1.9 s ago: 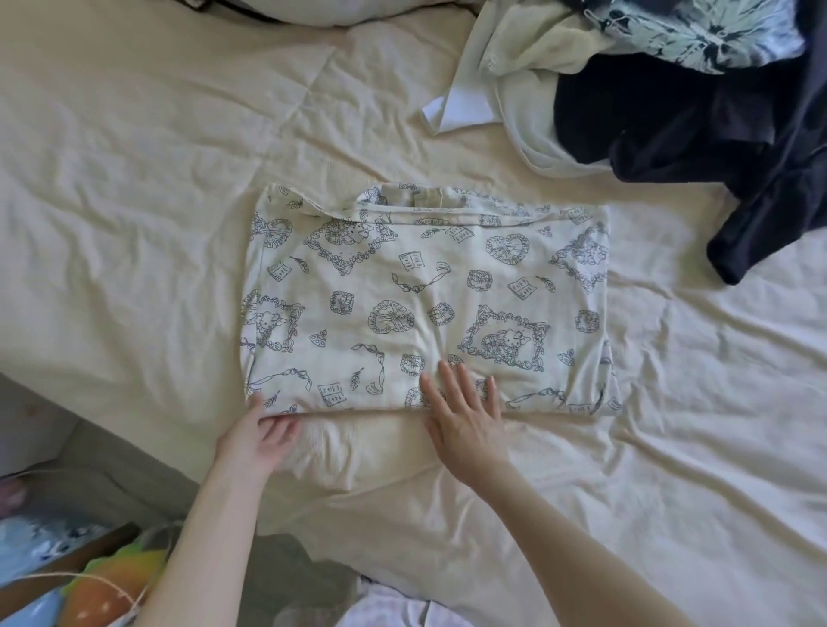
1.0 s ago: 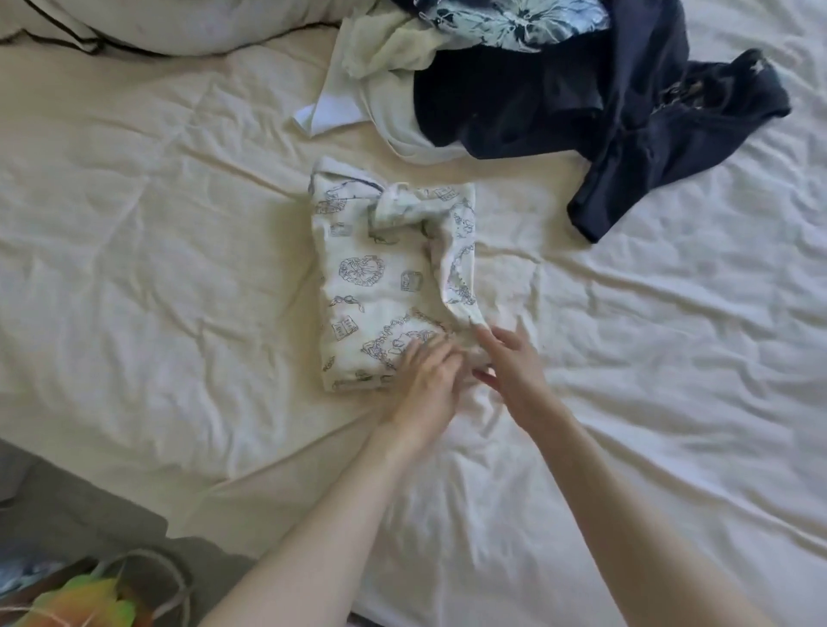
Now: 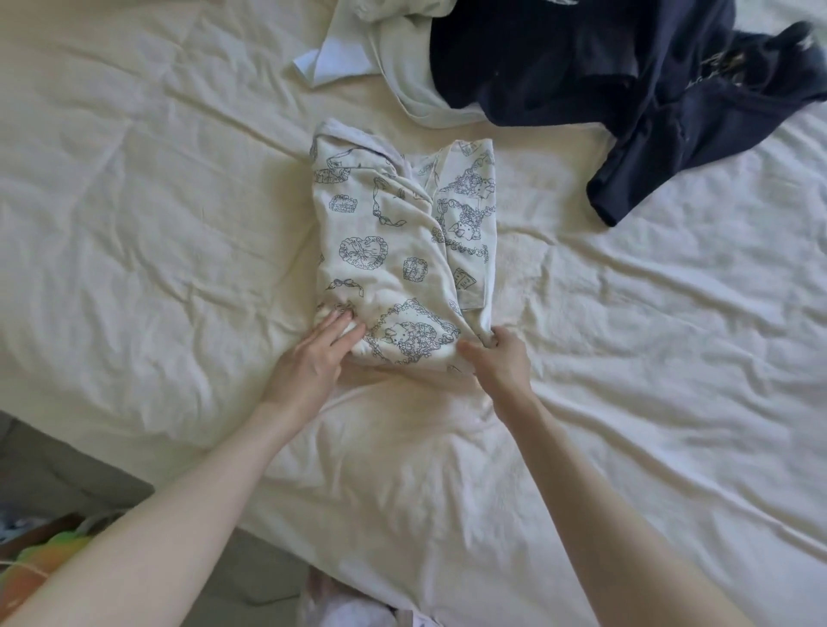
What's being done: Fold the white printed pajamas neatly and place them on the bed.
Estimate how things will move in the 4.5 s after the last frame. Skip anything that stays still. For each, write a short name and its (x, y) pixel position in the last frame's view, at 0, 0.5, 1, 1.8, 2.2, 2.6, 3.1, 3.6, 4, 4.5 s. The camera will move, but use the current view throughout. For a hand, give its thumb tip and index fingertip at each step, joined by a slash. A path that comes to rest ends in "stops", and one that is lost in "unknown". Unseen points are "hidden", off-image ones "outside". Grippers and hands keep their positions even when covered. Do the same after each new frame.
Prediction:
white printed pajamas: (404, 252) (414, 391) (392, 345) (397, 352) (400, 348) (411, 434) outside outside outside outside
left hand: (318, 370)/(352, 331) (344, 484)/(364, 452) (330, 310)/(299, 302) (329, 350)/(304, 355) (326, 344)/(314, 338) (306, 418)/(296, 393) outside outside outside outside
right hand: (464, 339)/(469, 343) (517, 450)/(535, 444) (434, 322)/(444, 285) (468, 313)/(490, 299) (464, 330)/(467, 335) (513, 449)/(504, 432) outside outside outside outside

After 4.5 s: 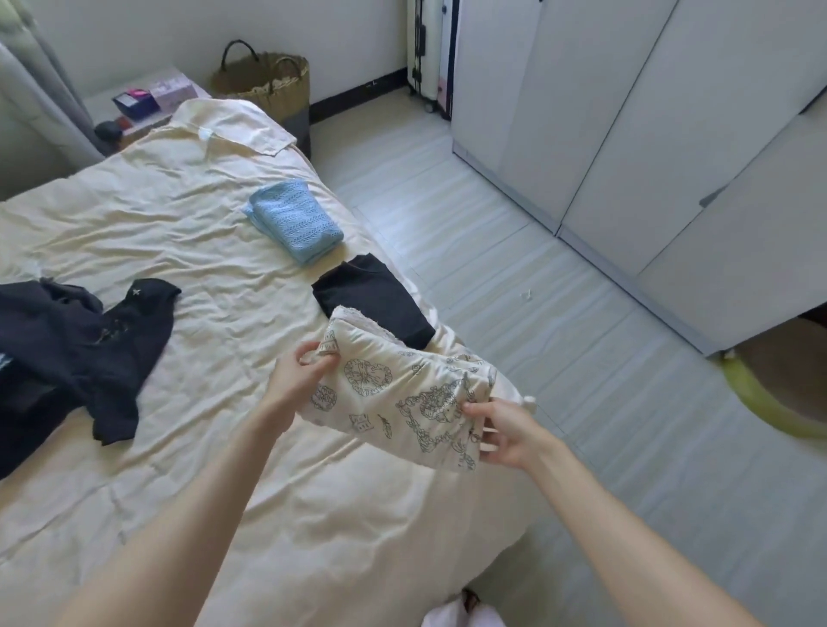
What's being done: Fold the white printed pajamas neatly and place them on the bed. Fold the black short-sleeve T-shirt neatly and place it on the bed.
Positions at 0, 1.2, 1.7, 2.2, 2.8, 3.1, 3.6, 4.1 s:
white printed pajamas: (394, 394) (377, 303) (355, 306) stops
black T-shirt with leopard-print lettering: (90, 343) (90, 343) (90, 343) (90, 343) (90, 343) (90, 343) (104, 345) (47, 374)
left hand: (338, 351)/(329, 339) (349, 264)/(343, 255) (327, 325)/(309, 303) (170, 525)/(135, 502) (87, 613)/(72, 584) (109, 548)/(81, 530) (149, 562)/(90, 542) (71, 577)/(78, 564)
right hand: (461, 413)/(458, 406) (396, 331)/(395, 330) (394, 311)/(394, 283) (210, 445)/(196, 401) (136, 484)/(140, 453) (122, 440)/(139, 418) (114, 376)/(117, 378) (116, 398)/(91, 392)

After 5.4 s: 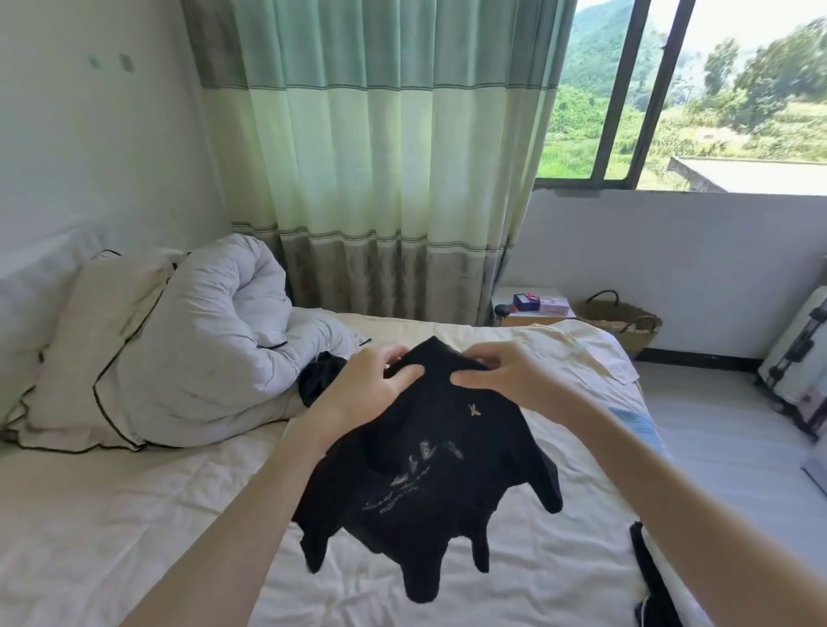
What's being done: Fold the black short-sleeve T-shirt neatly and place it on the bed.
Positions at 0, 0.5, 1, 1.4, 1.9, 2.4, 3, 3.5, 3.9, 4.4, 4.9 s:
black T-shirt with leopard-print lettering: (420, 459) (405, 454) (416, 461) (390, 489) (365, 554) outside outside outside outside outside outside
left hand: (422, 366)/(425, 375) (377, 358)/(382, 353) (307, 372)/(318, 367) (301, 394)/(304, 401) (241, 437)/(220, 459) (146, 598)/(150, 612) outside outside (121, 562)/(109, 575) (156, 561)/(145, 572) outside/(134, 619)
right hand: (448, 376)/(450, 376) (413, 344)/(430, 365) (489, 329)/(486, 327) (461, 375)/(464, 381) (461, 386)/(464, 396) (463, 499)/(456, 511) outside (313, 546)/(317, 546) (265, 490)/(270, 489) (272, 501)/(278, 501) (224, 605)/(228, 576)

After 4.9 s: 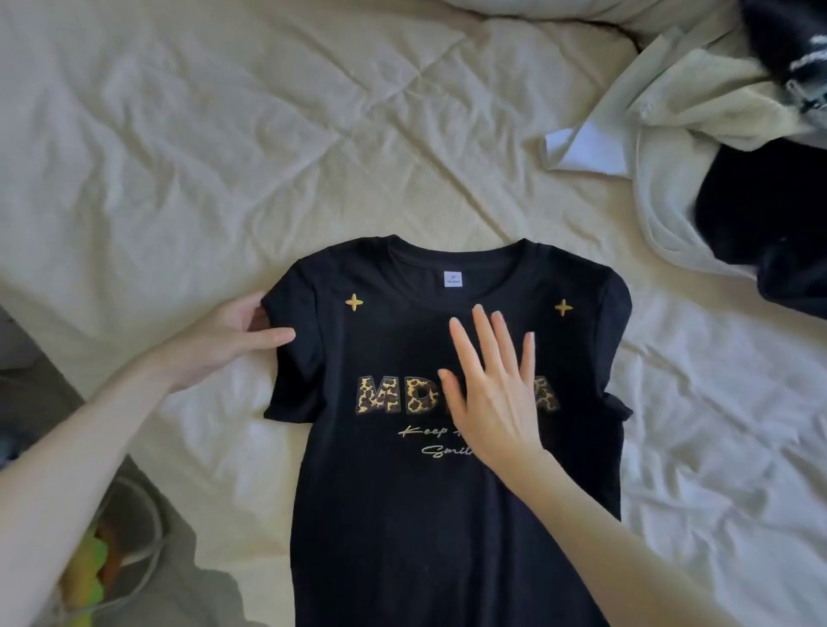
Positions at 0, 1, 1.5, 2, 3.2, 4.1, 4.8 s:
black T-shirt with leopard-print lettering: (455, 446) (451, 450) (450, 447) (451, 452) (471, 462) stops
left hand: (296, 335)/(311, 308) (348, 324)/(336, 310) (325, 396)/(311, 388) (356, 411)/(343, 371) (483, 399)/(470, 340) (474, 281)/(476, 267) (558, 295)/(540, 256)
right hand: (446, 369)/(459, 322) (437, 373)/(434, 341) (335, 264)/(349, 266) (418, 312)/(411, 293) (634, 378)/(637, 380) (533, 426)/(535, 410) (575, 404)/(596, 367)

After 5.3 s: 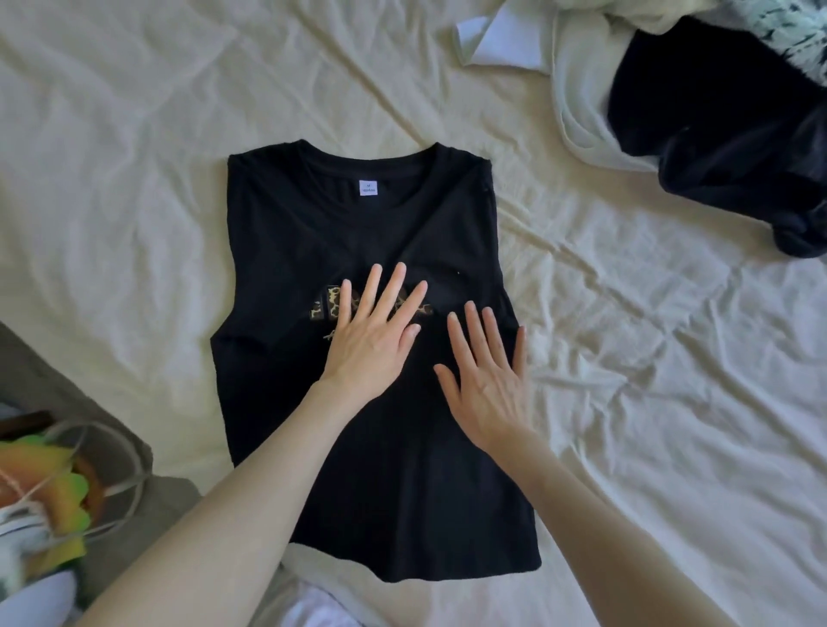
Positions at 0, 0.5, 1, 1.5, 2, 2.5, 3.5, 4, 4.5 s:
black T-shirt with leopard-print lettering: (375, 362) (372, 366) (378, 395) (389, 538) (383, 519) (382, 402) (386, 357) (387, 358) (389, 366)
left hand: (412, 324)/(417, 280) (248, 450)/(235, 440) (277, 523)/(271, 510) outside (143, 610)/(154, 614) (193, 354)/(194, 354) (243, 352)/(242, 306) (243, 441)/(254, 463) (247, 445)/(243, 441)
right hand: (441, 362)/(455, 313) (510, 465)/(514, 474) (526, 547)/(520, 553) outside (621, 551)/(611, 549) (569, 331)/(561, 337) (503, 354)/(503, 308) (397, 477)/(402, 433) (400, 468)/(401, 422)

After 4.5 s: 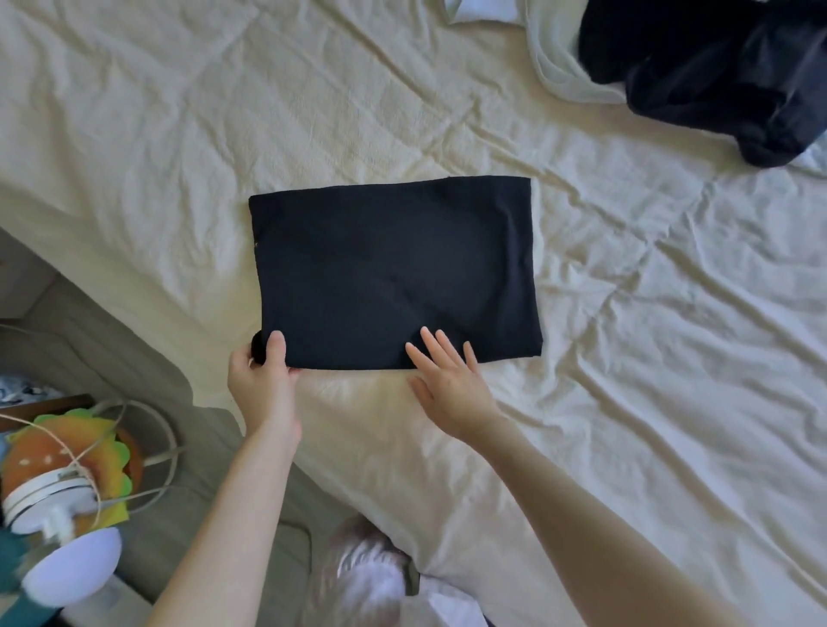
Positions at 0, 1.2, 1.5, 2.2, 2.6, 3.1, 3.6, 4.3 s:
black T-shirt with leopard-print lettering: (395, 275) (467, 270) (476, 286) (488, 402) (481, 382) (478, 373) (478, 377) (581, 580)
left hand: (277, 337)/(273, 337) (411, 377)/(419, 341) (409, 374)/(420, 359) (425, 411)/(432, 415) (417, 377)/(408, 373) (416, 356)/(403, 366) (415, 370)/(415, 375) (478, 518)/(472, 510)
right hand: (411, 370)/(410, 336) (525, 335)/(526, 337) (533, 352)/(543, 355) (573, 397)/(553, 407) (544, 355)/(540, 349) (533, 344)/(546, 351) (535, 364)/(532, 367) (697, 615)/(687, 610)

